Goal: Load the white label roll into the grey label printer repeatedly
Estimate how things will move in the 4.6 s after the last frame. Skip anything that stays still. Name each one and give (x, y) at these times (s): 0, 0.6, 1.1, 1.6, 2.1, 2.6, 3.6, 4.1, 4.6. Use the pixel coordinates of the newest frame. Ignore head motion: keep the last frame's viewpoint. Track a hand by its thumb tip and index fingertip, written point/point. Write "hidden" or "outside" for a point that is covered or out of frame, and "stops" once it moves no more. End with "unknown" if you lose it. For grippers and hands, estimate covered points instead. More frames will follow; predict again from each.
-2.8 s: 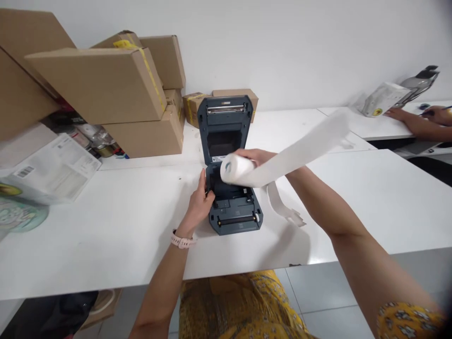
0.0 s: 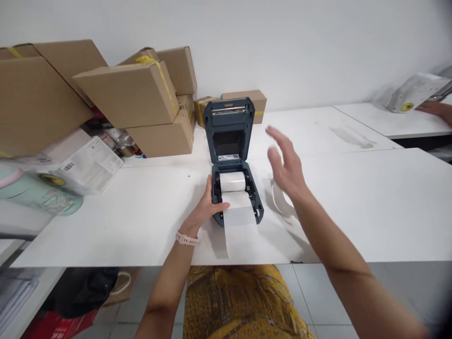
grey label printer: (232, 173) (236, 185) (236, 188) (237, 190) (238, 190) (237, 188) (236, 189) (236, 190) (231, 183)
left hand: (230, 202)/(208, 176) (233, 221)/(207, 194) (224, 202)/(210, 185) (219, 220)/(209, 205) (247, 241)/(245, 236) (200, 181)/(204, 189) unknown
right hand: (269, 151)/(263, 131) (269, 189)/(245, 172) (258, 217)/(242, 204) (262, 215)/(241, 205) (262, 212)/(242, 204) (241, 204)/(239, 202) (258, 215)/(259, 188) (258, 214)/(259, 186) (256, 161)/(246, 139)

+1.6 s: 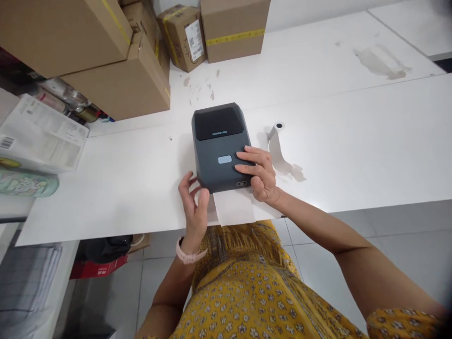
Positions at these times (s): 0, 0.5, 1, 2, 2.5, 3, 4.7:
grey label printer: (222, 151) (223, 151) (220, 150) (222, 150) (222, 151) (214, 143) (219, 128)
large white label roll: (218, 141) (218, 141) (218, 141) (218, 141) (218, 141) (218, 141) (271, 91)
left hand: (204, 188)/(192, 172) (236, 205)/(235, 199) (171, 146)/(180, 155) unknown
right hand: (253, 177)/(229, 167) (253, 174)/(230, 167) (225, 169)/(225, 166) (248, 178)/(250, 145) (248, 177)/(250, 143) (239, 101)/(226, 64) (263, 108)/(263, 52)

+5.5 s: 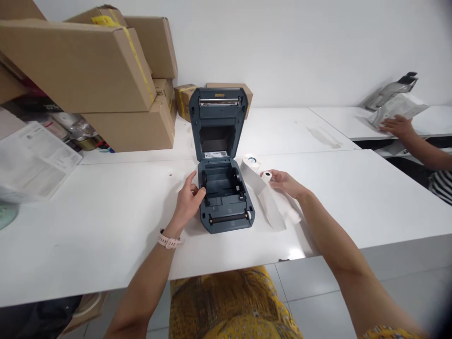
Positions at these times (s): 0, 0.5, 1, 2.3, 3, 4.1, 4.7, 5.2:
grey label printer: (221, 172) (223, 170) (222, 171) (222, 170) (222, 173) (227, 190) stops
small white paper roll: (266, 178) (224, 182) (222, 190) stops
left hand: (204, 188)/(196, 172) (204, 189)/(195, 171) (204, 189)/(196, 173) (211, 187)/(203, 177) (199, 185)/(196, 176) (219, 210)/(200, 190) (242, 231)/(248, 255) (254, 258)/(261, 285)
right hand: (268, 184)/(262, 176) (223, 188)/(216, 181) (223, 194)/(217, 196) (229, 246)/(218, 221) (259, 99)/(230, 101) (248, 207)/(236, 202) (253, 213)/(238, 206) (249, 212)/(234, 203)

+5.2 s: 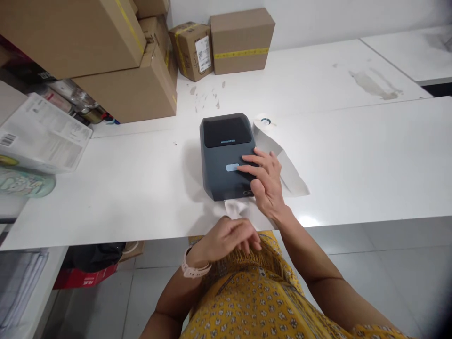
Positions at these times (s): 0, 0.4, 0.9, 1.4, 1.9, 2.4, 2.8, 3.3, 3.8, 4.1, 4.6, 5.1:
grey label printer: (230, 157) (226, 154) (229, 152) (223, 136) stops
large white label roll: (264, 127) (264, 127) (264, 127) (264, 127) (264, 127) (264, 127) (264, 127) (264, 127) (264, 127) (264, 127) (261, 123) (235, 114)
small white paper roll: (226, 157) (226, 157) (226, 157) (226, 157) (226, 157) (228, 156) (228, 156) (224, 148) (308, 132) (276, 139) hidden hidden
left hand: (256, 223)/(262, 247) (188, 164)/(197, 168) (196, 158)/(199, 146) (211, 164)/(203, 148) (211, 164)/(203, 147) (207, 167)/(218, 160) (200, 165)/(213, 164) (195, 159)/(210, 164) stops
right hand: (253, 179)/(237, 169) (225, 177)/(230, 176) (255, 196)/(271, 149) (245, 59)/outside (238, 8)/outside (226, 147)/(222, 152) (227, 152)/(220, 156) (232, 156)/(213, 144) (313, 131)/(304, 126) (276, 145)/(274, 133) (261, 135)/(253, 115) (230, 128)/(218, 101)

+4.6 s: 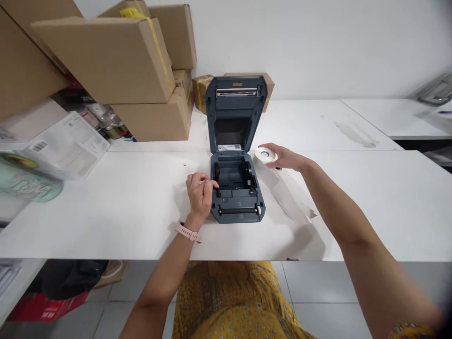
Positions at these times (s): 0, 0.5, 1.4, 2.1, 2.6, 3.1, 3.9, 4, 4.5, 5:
grey label printer: (234, 162) (233, 162) (231, 161) (233, 159) (235, 162) (240, 182) stops
large white label roll: (265, 158) (245, 152) (229, 174) (233, 175) stops
left hand: (207, 180)/(219, 188) (207, 180)/(218, 187) (207, 180)/(218, 188) (229, 201)/(219, 178) (229, 211)/(205, 186) unknown
right hand: (263, 166)/(257, 149) (241, 160)/(231, 137) (228, 207)/(221, 183) (231, 247)/(225, 215) (272, 54)/(245, 78) (259, 212)/(252, 197) (261, 214)/(248, 201) (261, 214)/(249, 203) (261, 214)/(250, 203) (236, 209)/(241, 202)

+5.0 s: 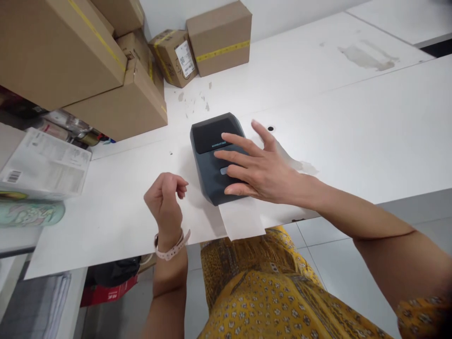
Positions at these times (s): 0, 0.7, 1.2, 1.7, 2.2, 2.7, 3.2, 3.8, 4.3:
grey label printer: (222, 160) (223, 161) (222, 161) (215, 142) (212, 136) (216, 134) (215, 137) stops
large white label roll: (219, 153) (219, 153) (219, 153) (219, 153) (219, 153) (219, 153) (250, 97) (249, 122) (246, 123)
left hand: (172, 173)/(187, 188) (197, 172)/(201, 161) (192, 174)/(201, 159) (203, 171)/(201, 158) (206, 173)/(203, 159) (202, 164)/(200, 152) (202, 165)/(204, 153) stops
right hand: (223, 192)/(229, 181) (263, 179)/(253, 151) (263, 182)/(254, 150) (243, 51)/(219, 25) (219, 42)/outside (215, 168)/(206, 147) (245, 99)/(230, 58) (249, 127)/(244, 102) (273, 131)/(266, 130)

